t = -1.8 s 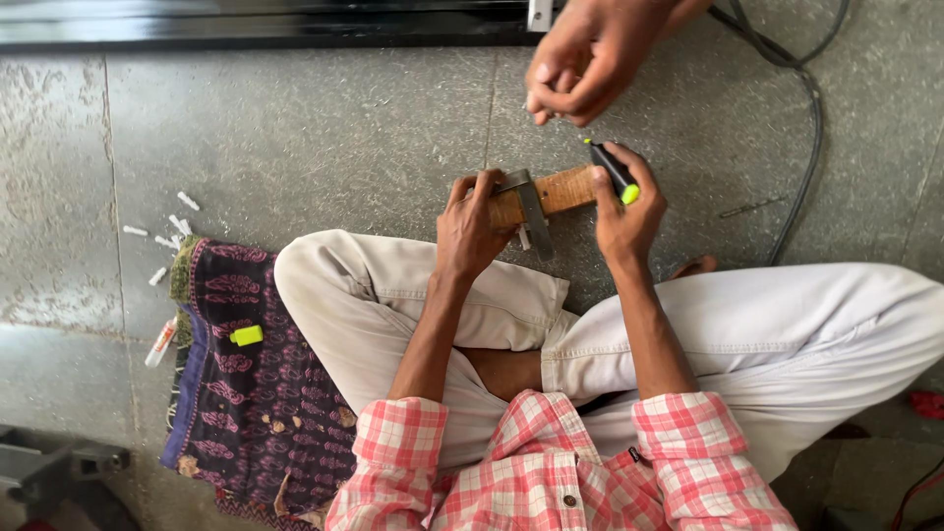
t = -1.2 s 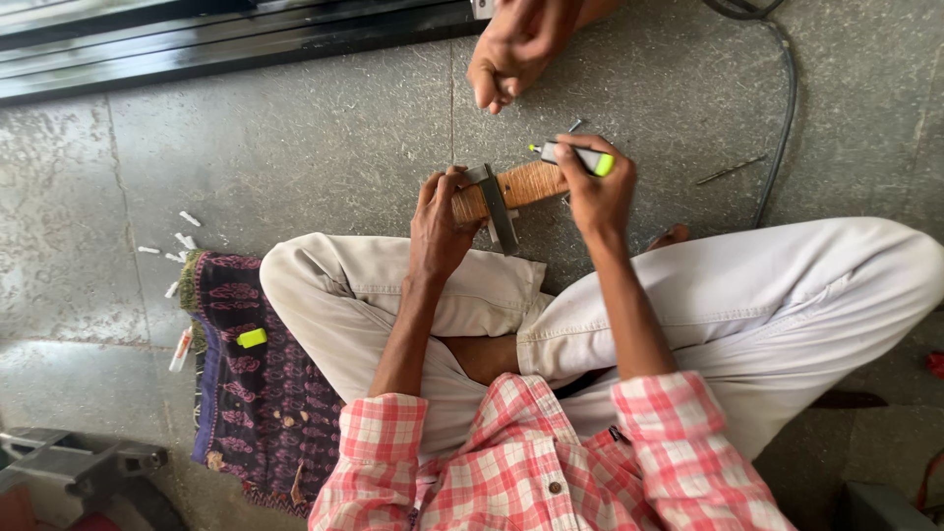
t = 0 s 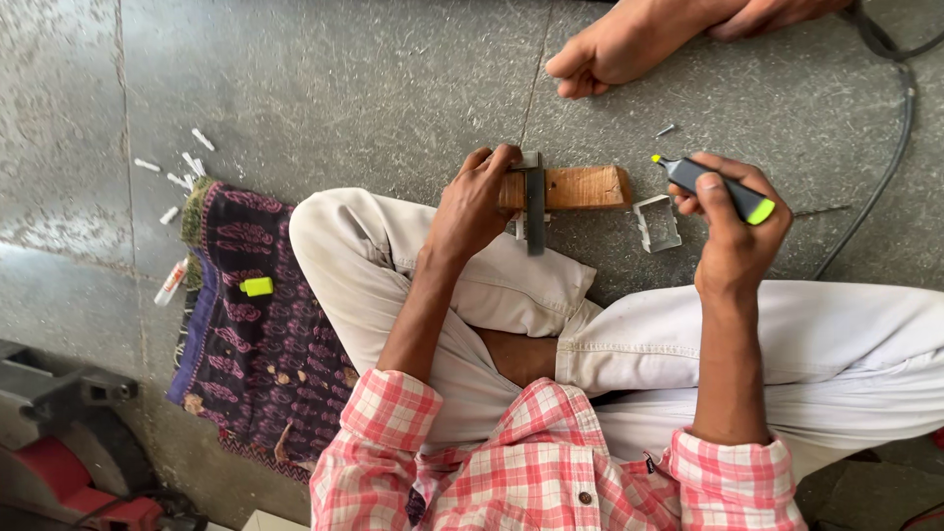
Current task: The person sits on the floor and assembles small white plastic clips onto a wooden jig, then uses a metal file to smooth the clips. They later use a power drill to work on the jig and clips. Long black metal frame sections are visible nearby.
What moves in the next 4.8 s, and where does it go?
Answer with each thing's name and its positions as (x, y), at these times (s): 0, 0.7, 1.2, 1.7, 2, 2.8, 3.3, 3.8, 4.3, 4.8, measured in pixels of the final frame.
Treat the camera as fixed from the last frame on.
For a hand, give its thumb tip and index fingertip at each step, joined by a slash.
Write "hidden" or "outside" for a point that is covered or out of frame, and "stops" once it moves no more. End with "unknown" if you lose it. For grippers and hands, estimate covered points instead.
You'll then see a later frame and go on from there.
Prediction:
wooden jig block with white clips: (563, 187) (555, 198) (552, 194) (552, 194) (552, 194) (528, 218) (544, 224) (537, 223) (549, 205) (554, 207)
metal try square: (534, 195) (563, 183) (550, 183) (544, 192) (548, 187) (532, 216) (545, 216) (547, 213) (542, 198) (546, 204)
black highlighter pen: (717, 189) (674, 178) (608, 215) (585, 227) (587, 221) (570, 190) (561, 177) (570, 175) (591, 176) (598, 170)
left hand: (516, 213)/(515, 160) (502, 185)/(512, 146) (491, 170)/(499, 136) (511, 200)/(518, 146) (500, 208)/(534, 140) (501, 230)/(516, 174) (503, 230)/(526, 180) (507, 233)/(514, 163) (503, 208)/(503, 151) (510, 220)/(511, 159)
right hand: (707, 179)/(701, 161) (656, 174)/(660, 147) (578, 222)/(590, 188) (566, 237)/(571, 211) (569, 233)/(571, 203) (545, 211)/(546, 174) (545, 189)/(536, 161) (556, 193)/(547, 163) (570, 193)/(568, 154) (563, 198)/(578, 175)

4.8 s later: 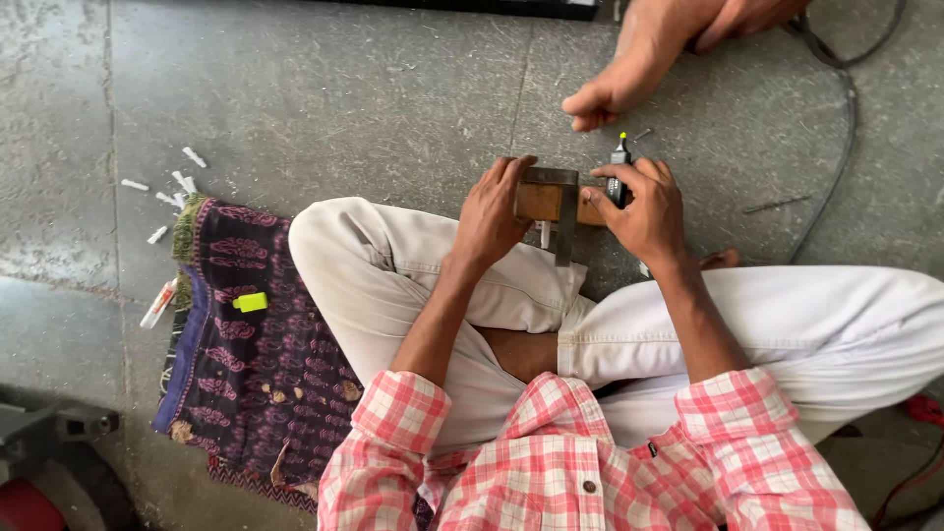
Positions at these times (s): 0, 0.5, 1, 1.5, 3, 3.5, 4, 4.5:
wooden jig block with white clips: (580, 205) (581, 208) (579, 208) (592, 204) (590, 204) (585, 230) stops
metal try square: (566, 204) (572, 208) (573, 206) (580, 202) (579, 210) (572, 251) (573, 238) (573, 238)
black highlighter pen: (619, 170) (606, 177) (608, 177) (692, 152) (737, 153) (737, 153) (737, 153) (732, 143)
neon yellow highlighter cap: (251, 302) (251, 302) (251, 302) (251, 302) (251, 302) (251, 302) (252, 311) (350, 208)
left hand: (530, 220)/(534, 159) (534, 225)/(538, 162) (535, 228)/(539, 165) (536, 222)/(542, 160) (557, 202)/(562, 157) (372, 259)/(331, 238) (263, 313)/(229, 317) (344, 221)/(348, 198)
right hand: (583, 197)/(597, 175) (579, 203)/(593, 183) (578, 202)/(589, 181) (682, 172)/(682, 150) (592, 195)/(593, 171) (580, 204)/(578, 184) (654, 173)/(655, 172) (700, 152)/(747, 158)

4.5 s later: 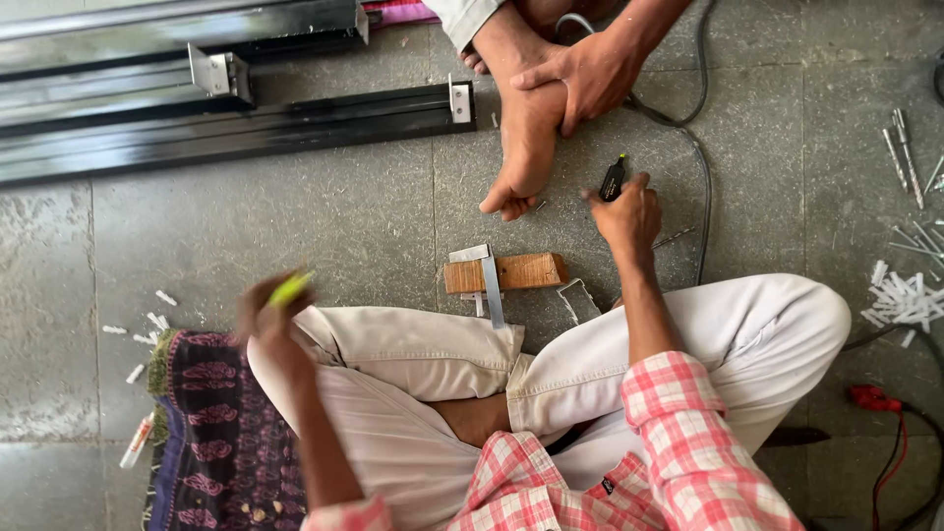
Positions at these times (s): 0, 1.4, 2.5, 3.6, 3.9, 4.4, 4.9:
metal try square: (490, 277) (490, 277) (490, 277) (490, 277) (490, 277) (509, 276) (505, 271)
black highlighter pen: (612, 181) (508, 246) (518, 240) (514, 255) (513, 259) (602, 213) (591, 206)
neon yellow highlighter cap: (291, 289) (480, 237) (497, 234) (489, 256) (488, 261) (577, 206) (573, 194)
left hand: (279, 300)/(282, 280) (479, 237)/(476, 218) (493, 239)/(485, 217) (493, 271)/(500, 240) (421, 227)/(443, 226) (477, 231)/(474, 230) (480, 252)/(478, 234)
right hand: (588, 193)/(628, 191) (518, 245)/(509, 231) (538, 235)/(523, 228) (508, 252)/(508, 255) (516, 261)/(512, 253) (611, 212)/(616, 209) (566, 230)/(572, 216)

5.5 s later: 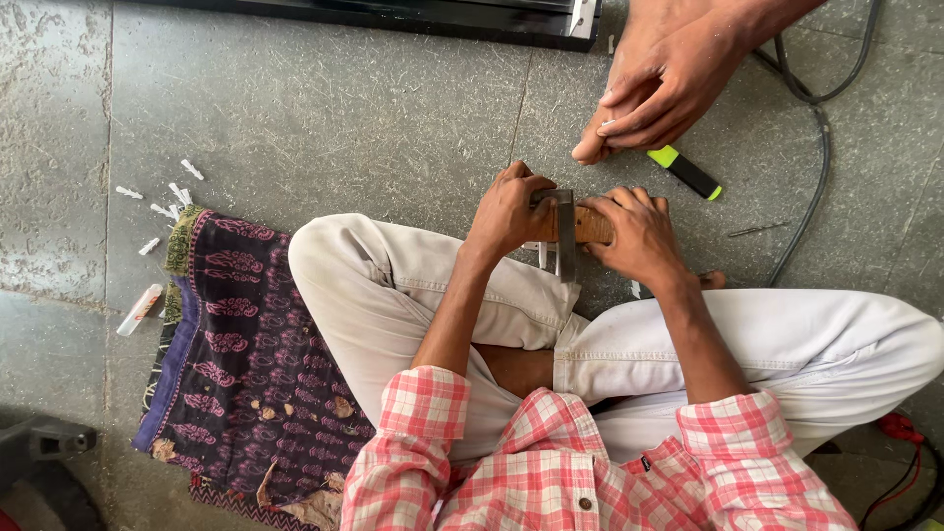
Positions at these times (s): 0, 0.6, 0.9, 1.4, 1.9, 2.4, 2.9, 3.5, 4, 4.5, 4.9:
wooden jig block with white clips: (575, 224) (574, 226) (574, 222) (572, 224) (574, 228) (569, 232) (560, 233) (562, 227) (557, 214) (545, 235) (536, 226)
metal try square: (565, 224) (560, 229) (556, 229) (556, 231) (571, 232) (576, 235) (573, 238) (580, 232) (500, 214) (500, 214) (407, 182)
left hand: (548, 205)/(552, 185) (530, 212)/(546, 191) (518, 246)/(527, 189) (505, 245)/(523, 187) (513, 257)/(510, 189) (512, 256)/(512, 195) (513, 257)/(509, 193) (527, 257)/(526, 190) (512, 220)/(502, 174) (493, 183)/(506, 183) (398, 156)/(443, 174)
right hand: (587, 253)/(585, 204) (572, 270)/(574, 182) (566, 272)/(558, 193) (558, 286)/(556, 192) (556, 287)/(552, 193) (556, 287)/(552, 195) (553, 287)/(552, 195) (549, 288)/(546, 195) (579, 228)/(575, 171) (569, 229)/(558, 188) (561, 223)/(546, 238)

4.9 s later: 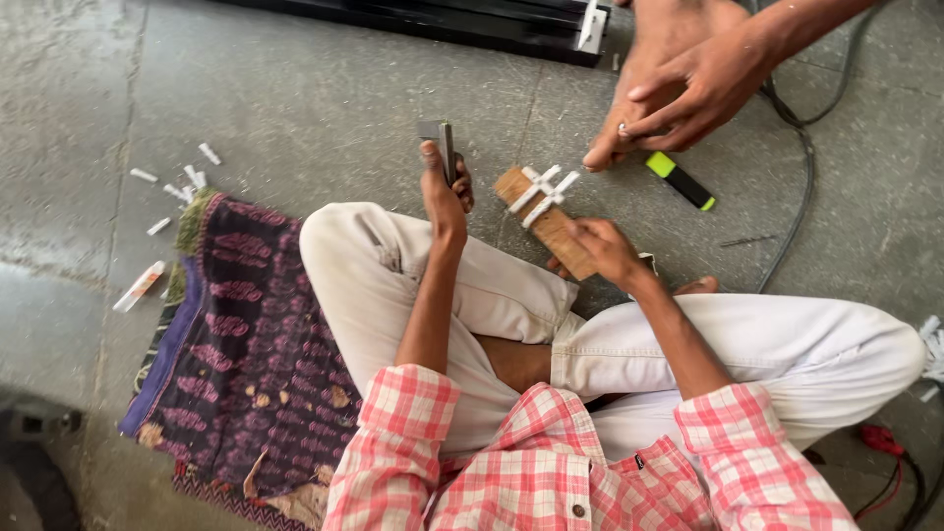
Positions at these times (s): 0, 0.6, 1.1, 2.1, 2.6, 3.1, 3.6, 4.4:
wooden jig block with white clips: (547, 221) (550, 216) (556, 209) (557, 202) (557, 202) (553, 214) (549, 212) (542, 234)
metal try square: (443, 148) (459, 146) (509, 184) (568, 209) (566, 191) (591, 197) (590, 209) (589, 224)
left hand: (422, 154)/(461, 176) (424, 160)/(459, 193) (425, 178)/(469, 223) (513, 182)/(516, 211) (535, 195)/(535, 258) (506, 223)/(499, 159) (495, 201)/(488, 186) (530, 197)/(524, 188)
right hand: (569, 226)/(554, 241) (572, 229)/(584, 205) (589, 218)/(607, 197) (571, 238)/(564, 241) (562, 239)/(564, 224) (607, 214)/(599, 200) (613, 196)/(608, 202) (581, 207)/(577, 191)

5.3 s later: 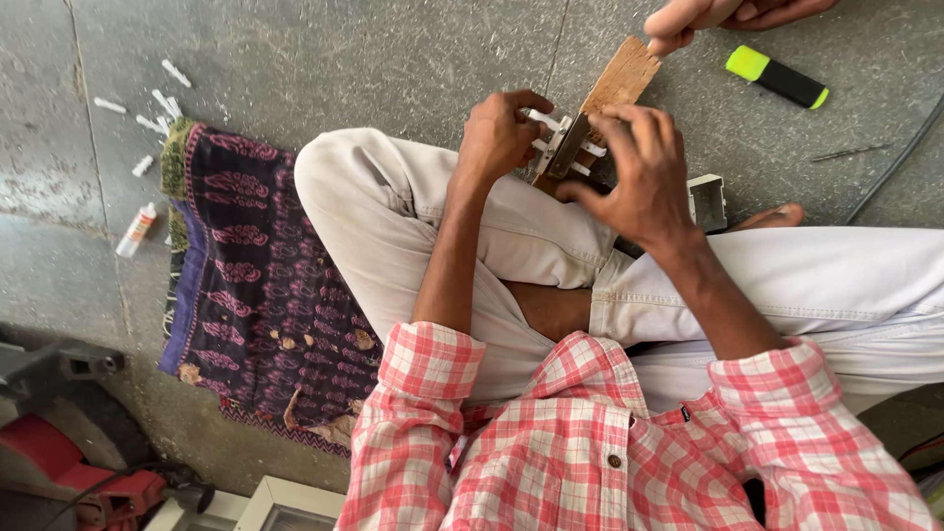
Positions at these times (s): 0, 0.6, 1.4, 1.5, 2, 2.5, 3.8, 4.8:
wooden jig block with white clips: (597, 115) (596, 107) (604, 98) (602, 102) (612, 96) (601, 104) (577, 115) (598, 92)
left hand: (535, 124)/(546, 109) (545, 130)/(552, 108) (561, 141)/(547, 109) (560, 142)/(545, 111) (535, 122)/(530, 92) (540, 109)/(533, 109) (556, 91)/(534, 110) (537, 84)/(530, 94)
right hand: (559, 181)/(600, 114) (551, 172)/(584, 117) (554, 172)/(579, 112) (553, 177)/(579, 115) (547, 178)/(585, 109) (546, 182)/(584, 110) (549, 181)/(579, 112) (545, 169)/(594, 89)

